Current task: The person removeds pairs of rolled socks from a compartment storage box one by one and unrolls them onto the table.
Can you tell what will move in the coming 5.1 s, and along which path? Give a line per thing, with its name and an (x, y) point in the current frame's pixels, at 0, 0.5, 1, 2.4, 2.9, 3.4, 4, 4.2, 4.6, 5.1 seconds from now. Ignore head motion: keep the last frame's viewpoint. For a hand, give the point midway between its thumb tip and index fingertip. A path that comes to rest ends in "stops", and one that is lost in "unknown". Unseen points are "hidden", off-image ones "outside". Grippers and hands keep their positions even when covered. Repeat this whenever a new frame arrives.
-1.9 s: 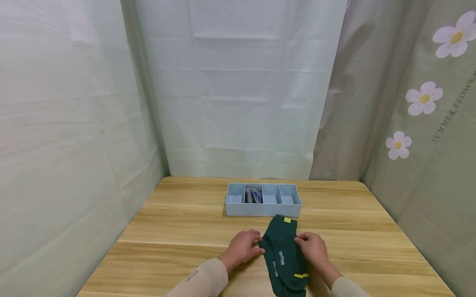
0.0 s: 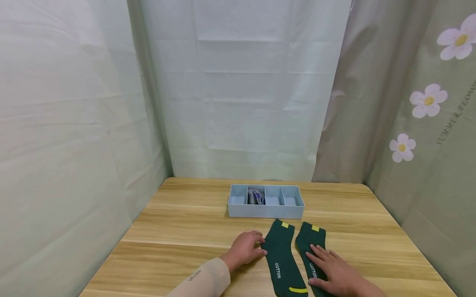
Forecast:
left hand: (258, 249) (260, 248) (258, 244) (250, 219) (249, 199) (249, 186) stops
right hand: (299, 268) (300, 269) (296, 258) (293, 214) (286, 202) stops

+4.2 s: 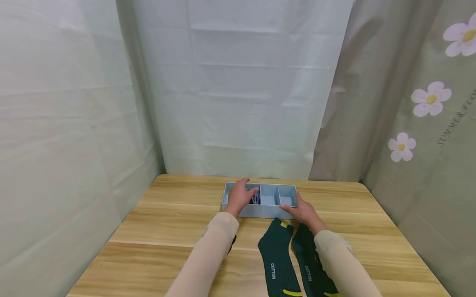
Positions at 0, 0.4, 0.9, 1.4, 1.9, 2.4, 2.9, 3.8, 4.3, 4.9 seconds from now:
pair of grey socks with blue marks: (255, 198) (255, 198) (255, 196) (254, 192) (255, 192) stops
left hand: (246, 184) (247, 185) (246, 186) (248, 189) (250, 190) (248, 192) (248, 198) (248, 199) (246, 196) (250, 193)

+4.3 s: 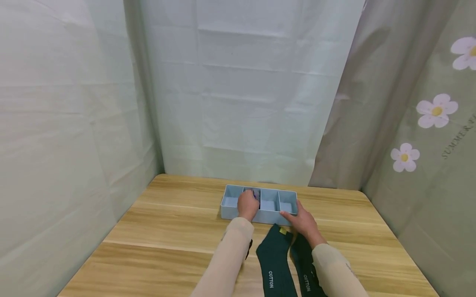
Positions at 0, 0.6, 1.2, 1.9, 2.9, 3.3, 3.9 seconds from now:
pair of grey socks with blue marks: (256, 195) (256, 193) (254, 187) (255, 196) (255, 209) (249, 218) (237, 237)
left hand: (245, 201) (250, 197) (245, 187) (247, 194) (245, 209) (235, 219) (224, 238)
right hand: (283, 206) (283, 205) (283, 205) (269, 196) (253, 213) (247, 220) (239, 231)

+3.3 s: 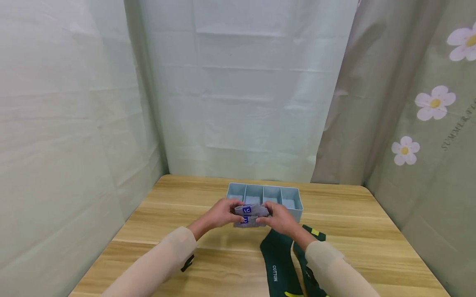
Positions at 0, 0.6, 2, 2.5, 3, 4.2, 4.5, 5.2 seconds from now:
pair of grey socks with blue marks: (251, 214) (239, 233) (233, 259) (233, 256) (234, 255) (233, 253) stops
left hand: (237, 216) (227, 234) (223, 238) (225, 243) (223, 242) (218, 235) (214, 231) (214, 233)
right hand: (249, 216) (241, 228) (229, 262) (225, 274) (223, 278) stops

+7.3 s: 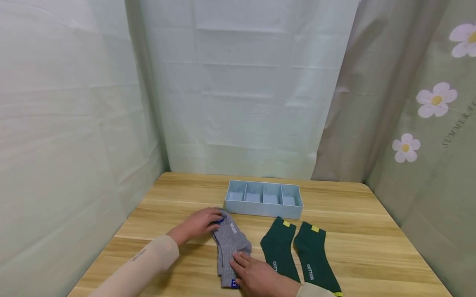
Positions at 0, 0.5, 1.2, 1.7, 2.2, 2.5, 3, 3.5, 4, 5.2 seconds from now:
pair of grey socks with blue marks: (231, 244) (232, 244) (230, 237) (229, 234) (229, 233) (226, 232) (222, 230) (222, 229) (224, 229) (221, 236)
left hand: (212, 222) (213, 225) (202, 225) (196, 228) (195, 228) (190, 231) (185, 234) (184, 240) (198, 237) (204, 239)
right hand: (223, 276) (223, 276) (235, 259) (242, 251) (228, 260) (230, 257) (231, 250) (231, 246) (228, 247) (231, 238)

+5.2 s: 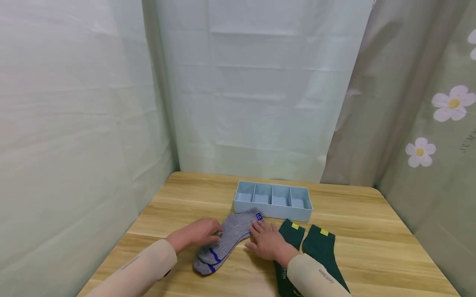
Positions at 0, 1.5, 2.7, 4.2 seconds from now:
pair of grey socks with blue marks: (229, 236) (235, 242) (222, 235) (219, 234)
left hand: (213, 238) (214, 234) (210, 224) (194, 216)
right hand: (239, 238) (233, 261) (214, 259) (224, 252)

